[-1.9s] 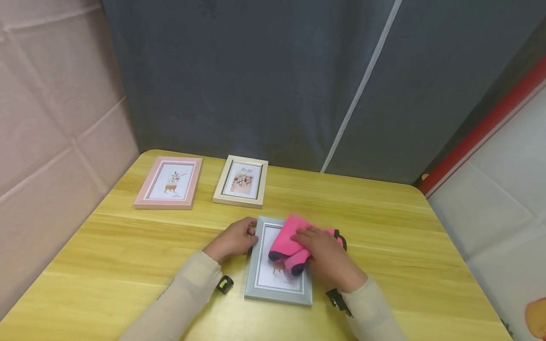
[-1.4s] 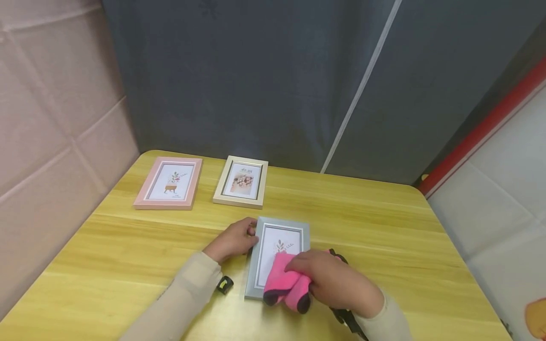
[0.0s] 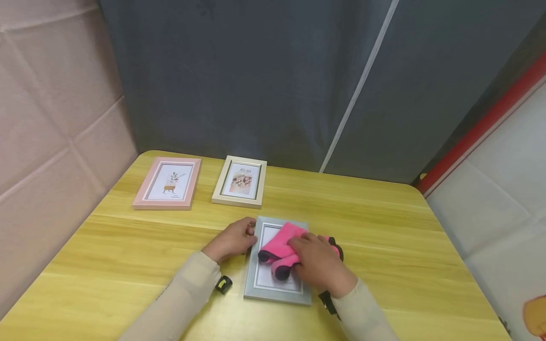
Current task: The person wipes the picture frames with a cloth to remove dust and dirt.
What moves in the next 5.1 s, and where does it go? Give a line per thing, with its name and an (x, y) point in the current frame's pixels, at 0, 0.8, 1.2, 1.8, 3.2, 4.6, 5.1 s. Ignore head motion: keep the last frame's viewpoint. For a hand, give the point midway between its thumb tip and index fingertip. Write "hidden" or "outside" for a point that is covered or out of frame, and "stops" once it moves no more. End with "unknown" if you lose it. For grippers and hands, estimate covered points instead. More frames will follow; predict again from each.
pink cloth with black trim: (290, 248) (294, 240) (288, 278) (283, 283) (293, 239) (283, 232) (280, 234)
right hand: (292, 259) (295, 245) (287, 281) (291, 292) (296, 242) (277, 241) (272, 241)

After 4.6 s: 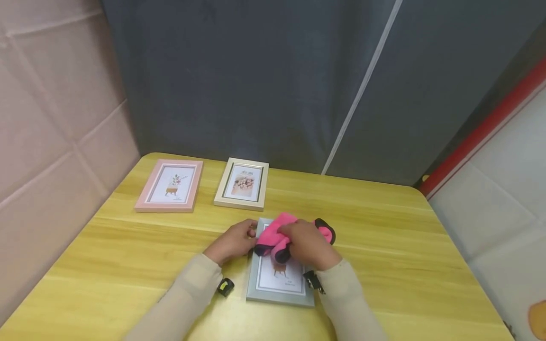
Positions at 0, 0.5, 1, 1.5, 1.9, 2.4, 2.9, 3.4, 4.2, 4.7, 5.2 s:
pink cloth with black trim: (286, 235) (282, 237) (303, 235) (300, 236) (293, 236) (282, 238) (299, 234) (299, 237) (281, 238) (298, 234) (299, 237)
right hand: (280, 243) (274, 244) (299, 241) (297, 245) (286, 244) (271, 244) (292, 238) (297, 246) (270, 244) (292, 238) (292, 243)

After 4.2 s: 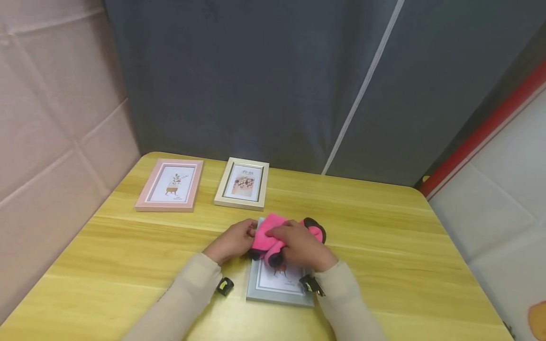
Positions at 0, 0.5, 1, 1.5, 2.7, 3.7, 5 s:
pink cloth with black trim: (282, 238) (298, 233) (299, 236) (282, 237) (269, 282) (276, 250) (285, 233)
light blue picture frame: (282, 260) (282, 260) (282, 260) (282, 260) (280, 260) (280, 260) (288, 247)
left hand: (257, 235) (258, 235) (259, 235) (258, 235) (258, 237) (260, 239) (259, 264)
right hand: (270, 243) (292, 237) (292, 243) (273, 242) (263, 294) (267, 257) (278, 236)

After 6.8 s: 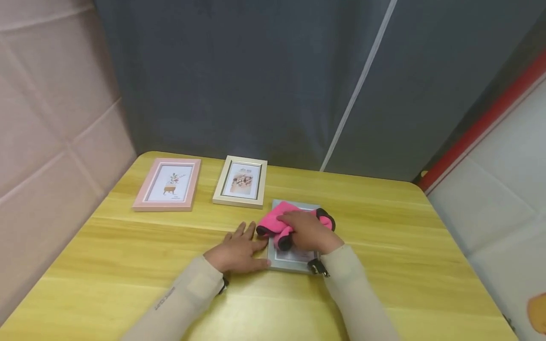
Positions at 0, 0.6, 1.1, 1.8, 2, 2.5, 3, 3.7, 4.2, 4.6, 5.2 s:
pink cloth with black trim: (288, 224) (288, 259) (289, 233) (294, 228) (295, 252) (290, 263) (305, 262) (290, 262) (309, 260) (290, 264) (305, 263)
right hand: (281, 228) (280, 265) (277, 241) (286, 233) (291, 254) (282, 268) (300, 267) (283, 267) (302, 269) (288, 267) (300, 271)

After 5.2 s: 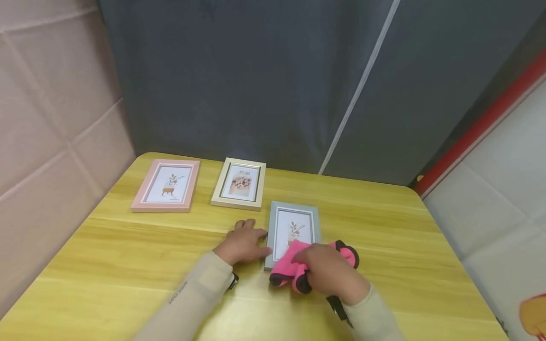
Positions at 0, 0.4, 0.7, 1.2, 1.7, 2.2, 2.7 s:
pink cloth with black trim: (304, 264) (308, 262) (289, 263) (309, 261) (288, 262) (303, 263) (314, 251)
right hand: (298, 272) (301, 272) (284, 268) (301, 270) (286, 267) (298, 271) (314, 253)

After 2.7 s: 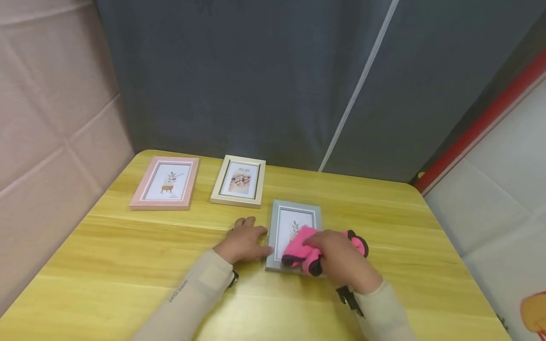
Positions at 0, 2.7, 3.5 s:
pink cloth with black trim: (314, 249) (366, 232) hidden
light blue picture frame: (296, 236) (151, 245) (149, 245)
left hand: (270, 243) (132, 228) unknown
right hand: (314, 251) (358, 232) unknown

